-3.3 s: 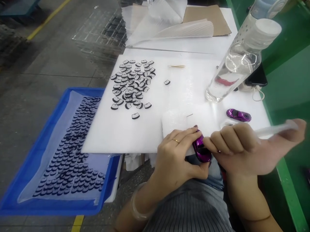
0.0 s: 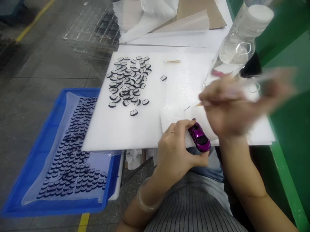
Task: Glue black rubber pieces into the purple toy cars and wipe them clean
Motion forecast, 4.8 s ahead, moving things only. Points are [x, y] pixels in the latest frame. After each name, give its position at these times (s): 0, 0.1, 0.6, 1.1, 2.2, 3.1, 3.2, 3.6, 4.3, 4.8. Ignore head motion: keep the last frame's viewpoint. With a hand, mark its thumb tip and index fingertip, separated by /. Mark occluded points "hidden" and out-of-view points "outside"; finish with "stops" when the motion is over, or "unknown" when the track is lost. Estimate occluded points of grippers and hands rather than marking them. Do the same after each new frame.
purple toy car: [199, 137] [198, 139] [194, 121] stops
clear glue syringe: [220, 95] [218, 93] [212, 88] stops
white wiping cloth: hidden hidden [237, 126] outside [190, 181] hidden hidden hidden [267, 38] [307, 90]
left hand: [202, 148]/[194, 127] [201, 148]/[195, 127] [189, 141]/[193, 127] unknown

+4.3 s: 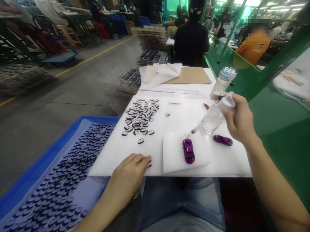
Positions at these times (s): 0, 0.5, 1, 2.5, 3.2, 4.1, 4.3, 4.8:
purple toy car: [188, 151] [188, 151] [188, 151] [189, 146] [188, 142] [194, 140] [248, 147] [265, 170]
purple toy car: [223, 140] [223, 140] [223, 140] [223, 140] [223, 140] [223, 140] [223, 140] [230, 139]
white wiping cloth: [227, 103] [260, 132] [188, 150] [203, 159] [202, 157] [214, 144] stops
left hand: [147, 160]/[153, 158] [158, 151]/[155, 147] [184, 150]/[187, 148] [186, 153]/[188, 147] [185, 151]/[188, 146] [191, 161]/[185, 139] [193, 163]/[187, 144] [189, 164]/[188, 148]
right hand: [225, 109]/[232, 98] [274, 123]/[272, 133] [194, 151]/[191, 151] [195, 154]/[196, 154] [194, 153]/[196, 156] [192, 150]/[194, 140] [245, 158]/[250, 152] [229, 143]/[231, 133]

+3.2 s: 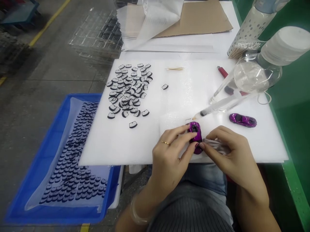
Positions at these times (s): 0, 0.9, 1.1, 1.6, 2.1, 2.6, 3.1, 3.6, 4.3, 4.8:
purple toy car: [196, 137] [211, 140] outside outside stops
purple toy car: [243, 121] [243, 121] [243, 121] [256, 120] [194, 147] [202, 147] [204, 146] [204, 146] [205, 145] [204, 147]
clear glue syringe: [220, 104] [220, 104] [220, 104] [220, 104] [214, 108] [304, 144] [266, 136] [276, 154] hidden [219, 115]
white wiping cloth: [213, 144] [232, 128] [232, 128] [232, 128] hidden hidden hidden hidden hidden hidden
left hand: [191, 140]/[194, 134] [198, 151]/[190, 125] [201, 154]/[193, 131] [196, 153]/[195, 135] [190, 157]/[199, 141] [202, 158]/[208, 139] [205, 153]/[207, 137] [205, 153]/[208, 139] [213, 155]/[208, 137] [210, 155]/[205, 138]
right hand: [203, 142]/[206, 146] [200, 139]/[204, 126] [272, 145]/[281, 137] [252, 125]/[258, 111] [203, 117]/[201, 116] outside/[256, 157] outside/[258, 149] unknown

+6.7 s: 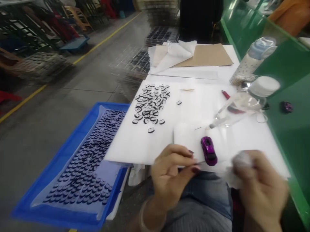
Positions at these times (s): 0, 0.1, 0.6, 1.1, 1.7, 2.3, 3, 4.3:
purple toy car: [209, 151] [209, 151] [209, 151] [209, 151] [213, 151] [211, 150] [211, 147] [225, 148]
white wiping cloth: hidden [223, 159] [227, 174] [218, 162] [228, 152] [226, 157] [217, 158] [251, 137]
small black rubber piece: [200, 164] [202, 163] [217, 161] [207, 154] [212, 156] [212, 155] hidden hidden
left hand: [190, 161]/[186, 161] [229, 173]/[220, 170] [215, 164]/[216, 154] [207, 154]/[209, 150] [213, 159]/[217, 152] [209, 154]/[213, 147] [206, 159]/[210, 146] [207, 159]/[208, 140]

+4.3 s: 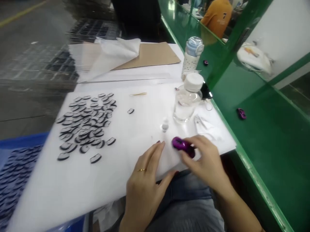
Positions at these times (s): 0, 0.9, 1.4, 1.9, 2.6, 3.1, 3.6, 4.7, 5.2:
purple toy car: [183, 147] [282, 162] hidden hidden hidden hidden hidden hidden hidden
purple toy car: [241, 114] [178, 156] [175, 161] [172, 165] [173, 162] [173, 162] [175, 160] [176, 159] [177, 160]
clear glue syringe: [165, 125] [165, 125] [185, 131] [210, 139] [214, 140] [217, 144] hidden [227, 156] hidden
right hand: [189, 147]/[189, 140] [194, 153]/[179, 151] unknown

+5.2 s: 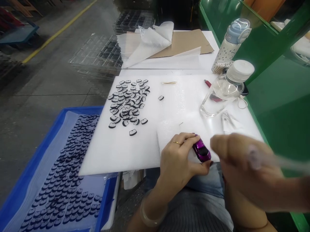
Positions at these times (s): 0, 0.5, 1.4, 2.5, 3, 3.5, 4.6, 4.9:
purple toy car: [201, 150] [201, 155] [198, 149] [194, 140] stops
white wiping cloth: [232, 123] [232, 123] [232, 123] hidden hidden hidden [218, 142] [196, 143]
small black rubber piece: hidden hidden hidden hidden hidden [139, 163] [186, 142] [184, 148]
thin wooden toothpick: [181, 124] [179, 122] [204, 156] [174, 119] stops
left hand: [205, 157]/[201, 138] [204, 156]/[197, 144] [206, 160]/[192, 135] [84, 167]/[90, 164] [89, 157]/[82, 156] [117, 166]/[116, 162] [184, 143]/[189, 137] [191, 147]/[193, 140]

